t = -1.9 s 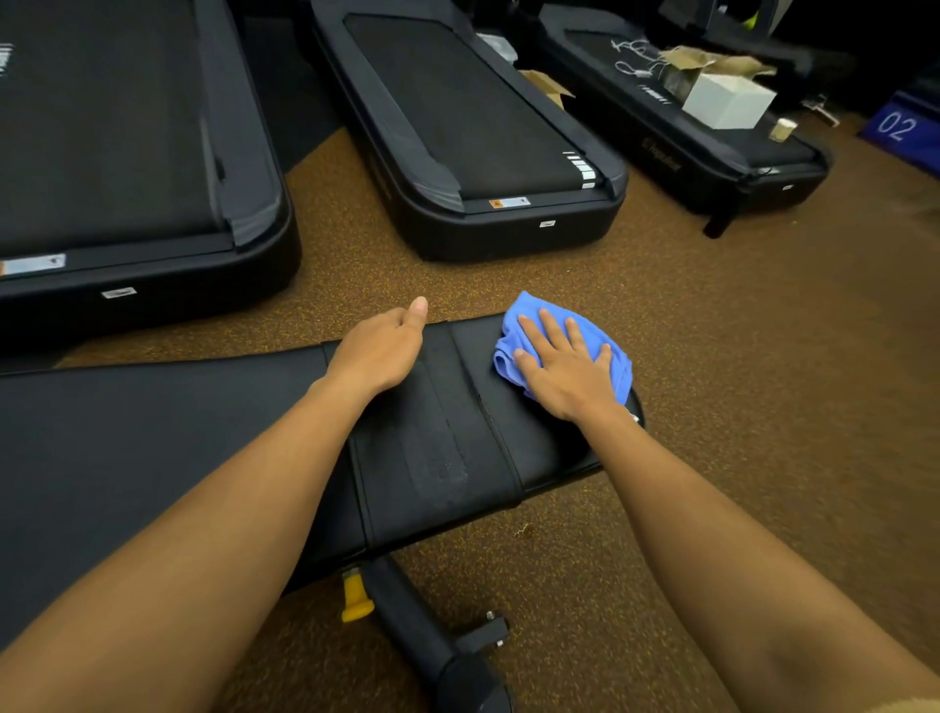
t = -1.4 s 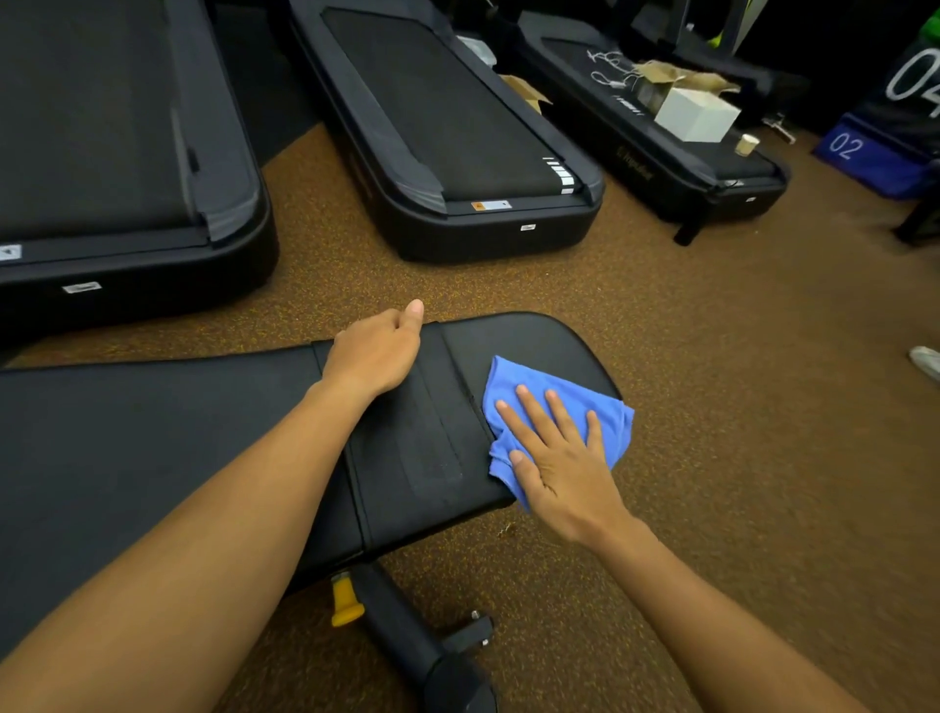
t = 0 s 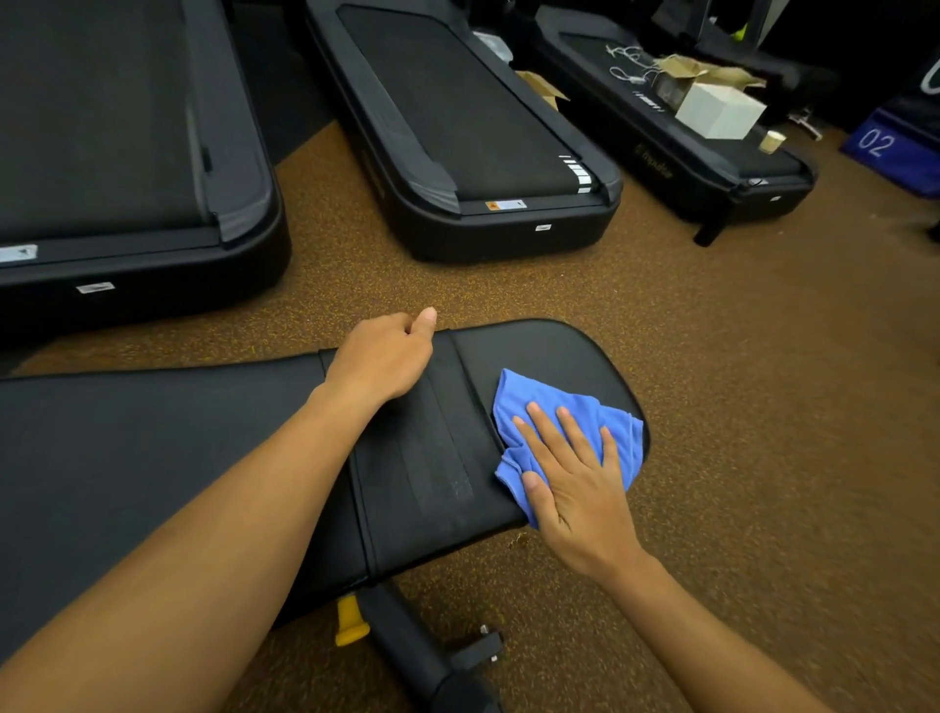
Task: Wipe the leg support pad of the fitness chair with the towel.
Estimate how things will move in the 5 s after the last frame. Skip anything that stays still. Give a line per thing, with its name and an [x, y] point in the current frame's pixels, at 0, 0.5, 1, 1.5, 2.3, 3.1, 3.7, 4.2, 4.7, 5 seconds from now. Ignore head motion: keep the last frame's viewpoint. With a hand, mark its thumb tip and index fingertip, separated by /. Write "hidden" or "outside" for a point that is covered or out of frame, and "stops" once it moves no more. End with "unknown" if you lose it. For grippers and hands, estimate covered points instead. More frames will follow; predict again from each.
blue towel: [567, 434] [500, 340] [433, 356] [504, 338] [605, 387] [609, 439] [561, 465] [574, 499] [564, 495] [535, 513]
left hand: [428, 305]/[419, 335] [386, 286]/[389, 325] [379, 282]/[373, 291] [410, 311]/[396, 327] [425, 323]/[392, 332] [481, 355]/[457, 334] [475, 448]/[468, 410] [543, 567]/[551, 531] [514, 536]/[533, 521] [471, 547]/[514, 520]
right hand: [531, 468]/[519, 420] [473, 317]/[463, 326] [359, 324]/[371, 331] [473, 317]/[480, 344] [600, 334]/[583, 370] [635, 402]/[632, 428] [580, 450]/[568, 468] [599, 449]/[526, 486] [591, 519]/[581, 503] [573, 514]/[572, 466]

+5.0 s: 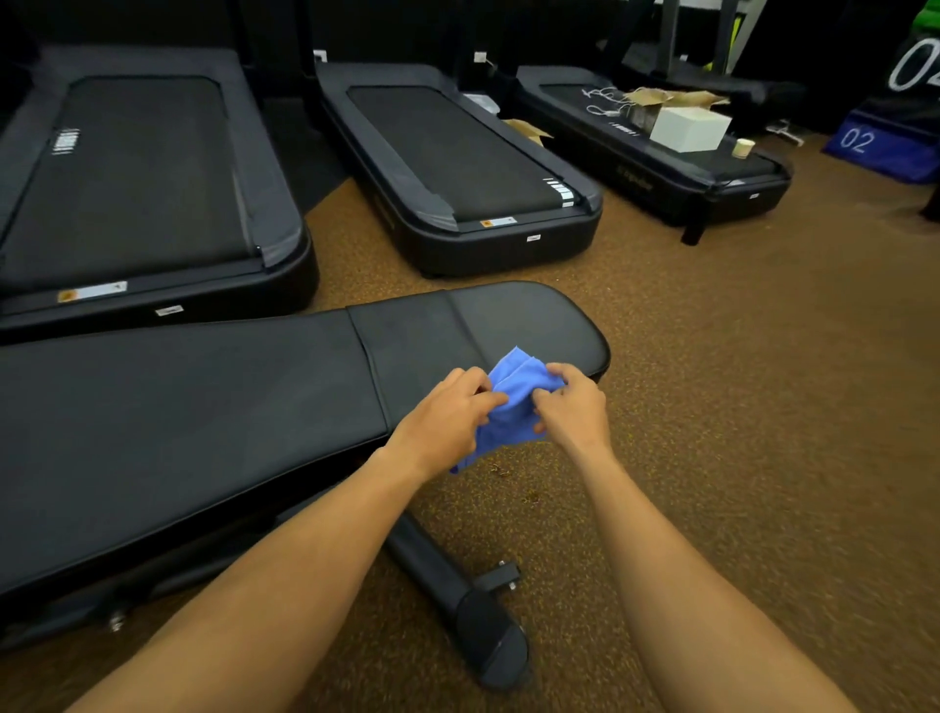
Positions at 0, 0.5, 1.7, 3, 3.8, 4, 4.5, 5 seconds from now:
blue towel: [514, 400] [410, 430] [394, 423] [466, 409] [544, 373] [519, 382] [510, 383] [556, 391]
left hand: [466, 425]/[496, 402] [350, 429]/[386, 399] [431, 431]/[446, 372] [537, 413]/[528, 386] [598, 368]/[606, 329] [562, 369]/[570, 326] [565, 369]/[569, 332] [605, 368]/[601, 319]
right hand: [543, 398]/[543, 370] [439, 389]/[445, 391] [554, 341]/[551, 342] [615, 342]/[611, 342] [675, 348]/[665, 350] [660, 352]/[650, 355] [640, 360]/[631, 363] [607, 369]/[605, 347]

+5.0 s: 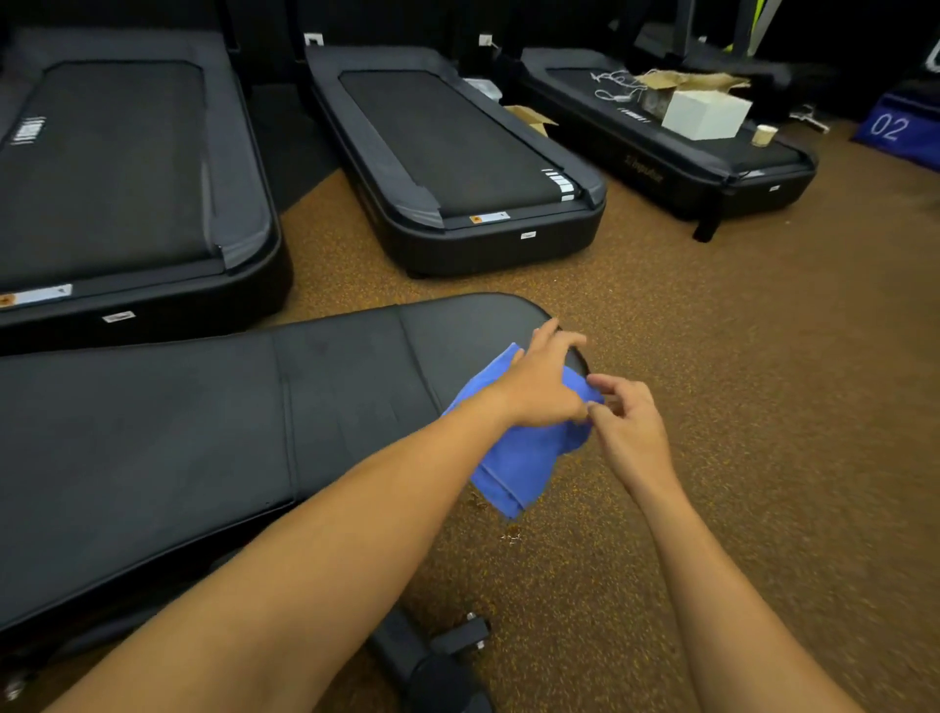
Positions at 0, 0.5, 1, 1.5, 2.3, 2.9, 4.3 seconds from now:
blue towel: [521, 434] [515, 416] [502, 411] [481, 385] [474, 383] [450, 349] [461, 364]
left hand: [581, 408]/[580, 344] [395, 365]/[434, 376] [390, 367]/[413, 373] [379, 360]/[403, 369] [381, 360]/[403, 367] [388, 364]/[404, 368] [426, 316]/[417, 244]
right hand: [584, 408]/[583, 379] [456, 422]/[467, 374] [493, 361]/[493, 345] [447, 402]/[427, 406] [431, 401]/[399, 378] [396, 371]/[386, 351] [407, 297]/[425, 285]

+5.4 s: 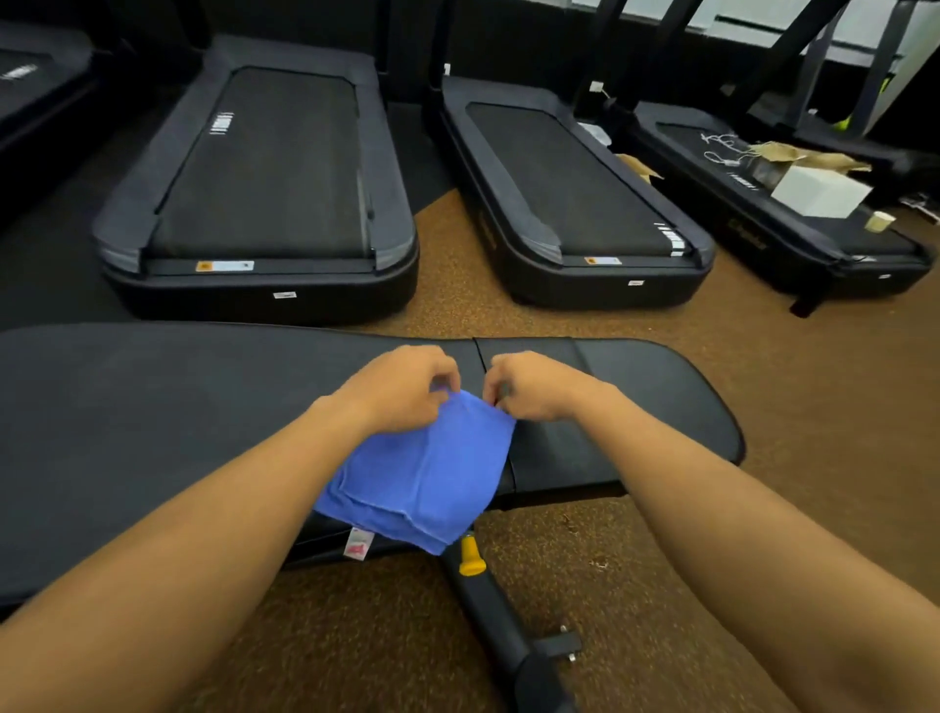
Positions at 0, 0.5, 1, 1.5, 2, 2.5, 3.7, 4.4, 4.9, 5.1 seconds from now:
blue towel: [423, 468] [423, 460] [468, 423] [464, 396] [337, 411] [249, 434] [256, 426] [130, 375] outside outside
left hand: [440, 394]/[452, 390] [469, 470]/[490, 422] [516, 415]/[514, 418] [520, 392]/[519, 391] [387, 398]/[385, 356] [307, 407]/[288, 368] [340, 422]/[320, 369] [207, 362]/[205, 318] outside/[5, 342] outside
right hand: [509, 401]/[493, 411] [530, 412]/[517, 405] [536, 392]/[525, 388] [537, 395]/[526, 393] [528, 409]/[522, 404] [461, 419]/[472, 391] [319, 363]/[332, 324] [309, 341]/[335, 316] [326, 339]/[354, 319] [285, 350]/[311, 331]

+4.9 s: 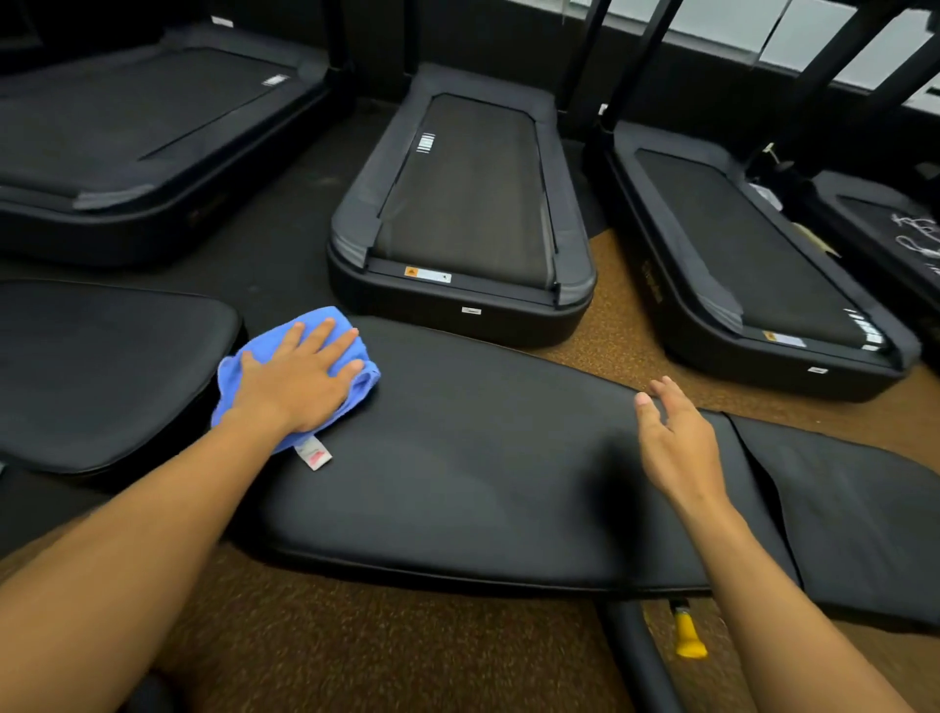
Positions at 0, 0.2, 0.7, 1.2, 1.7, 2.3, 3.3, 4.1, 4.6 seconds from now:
blue towel: [294, 378] [260, 431] [417, 465] [664, 511] [728, 563] [648, 535] [319, 487] [309, 484] [386, 541]
left hand: [353, 366]/[353, 330] [267, 373]/[284, 356] [385, 395]/[406, 354] [664, 482]/[618, 390] [666, 510]/[658, 489] [491, 429]/[498, 420] [196, 418]/[224, 404] [196, 451]/[212, 431] [248, 511]/[226, 477]
right hand: [642, 396]/[653, 378] [616, 401]/[621, 383] [386, 466]/[398, 422] [714, 489]/[688, 452] [751, 484]/[764, 477] [604, 615]/[597, 498] [244, 566]/[233, 444] [258, 547]/[198, 485] [382, 638]/[319, 548]

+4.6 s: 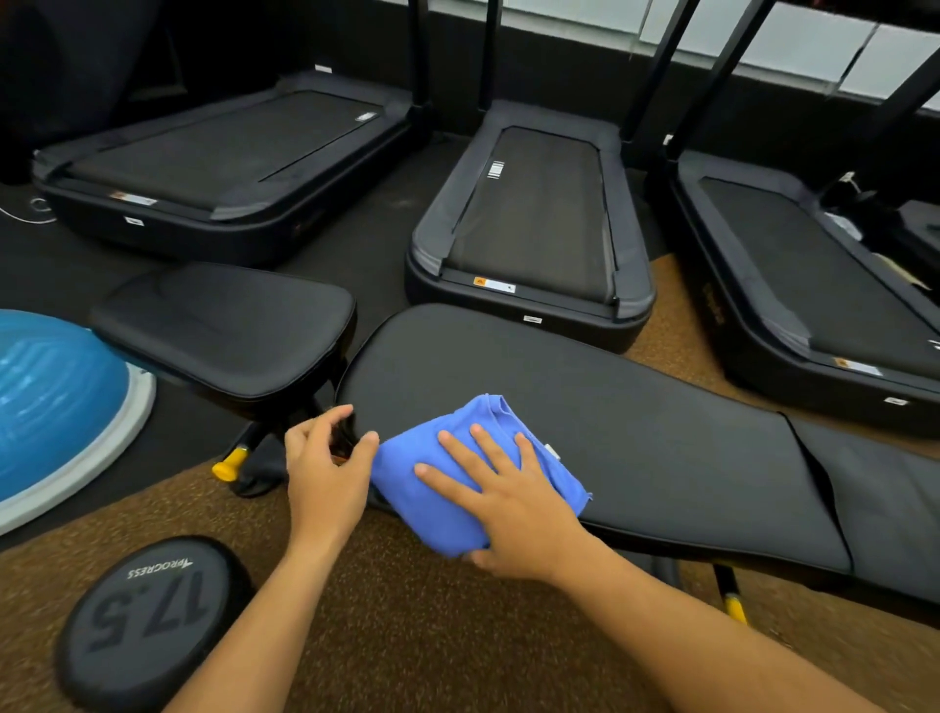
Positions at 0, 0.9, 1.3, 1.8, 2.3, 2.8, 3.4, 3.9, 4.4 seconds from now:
blue towel: [473, 473] [482, 479] [489, 476] [492, 513] [477, 532] [435, 542] [331, 588] [227, 630] [137, 658]
left hand: [370, 436]/[355, 409] [471, 454]/[466, 447] [501, 430]/[493, 437] [482, 488]/[491, 476] [444, 487]/[462, 503] [404, 475]/[394, 493] [259, 522]/[256, 537] [134, 687]/[109, 695] outside
right hand: [465, 552]/[423, 469] [499, 424]/[509, 424] [504, 398]/[499, 414] [490, 456]/[480, 458] [477, 501]/[484, 474] [472, 462]/[481, 471] [386, 523]/[407, 508] [311, 536]/[336, 516] [274, 512]/[272, 502]

